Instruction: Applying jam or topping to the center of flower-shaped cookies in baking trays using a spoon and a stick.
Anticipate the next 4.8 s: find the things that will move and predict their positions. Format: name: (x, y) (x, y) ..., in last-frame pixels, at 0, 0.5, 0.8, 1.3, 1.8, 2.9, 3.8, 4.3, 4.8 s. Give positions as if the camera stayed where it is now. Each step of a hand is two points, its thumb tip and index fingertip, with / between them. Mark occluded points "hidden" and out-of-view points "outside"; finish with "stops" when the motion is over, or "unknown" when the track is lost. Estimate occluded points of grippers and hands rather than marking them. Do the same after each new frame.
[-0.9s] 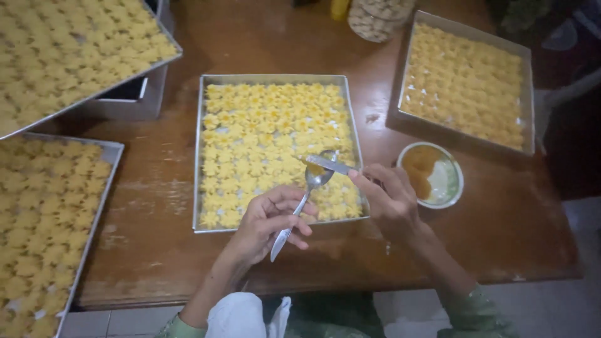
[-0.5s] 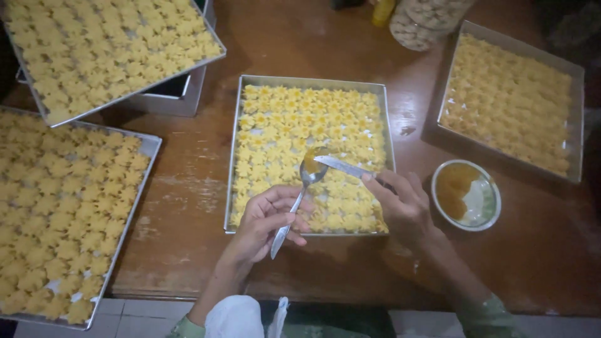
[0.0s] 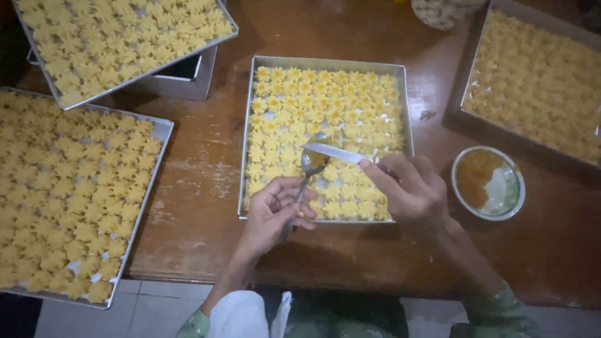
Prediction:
metal spoon with jam: (304, 186) (303, 190) (296, 191) (290, 193) (290, 194) (295, 191) (288, 178) (294, 171) (298, 170)
small metal knife: (353, 158) (410, 159) (355, 201) hidden hidden hidden (379, 153) (358, 143) (360, 141)
left hand: (302, 204)/(305, 180) (301, 211)/(303, 185) (295, 211)/(296, 186) (289, 215)/(288, 191) (289, 215)/(288, 190) (292, 211)/(294, 187) (290, 193)/(289, 174) (296, 187)/(295, 169) (298, 188)/(299, 170)
right hand: (386, 166)/(364, 161) (404, 192)/(417, 164) (375, 231)/(363, 227) outside/(276, 308) (318, 197)/(297, 187) (328, 303)/(292, 275) (408, 164)/(392, 149) (392, 146)/(373, 144) (407, 150)/(374, 140)

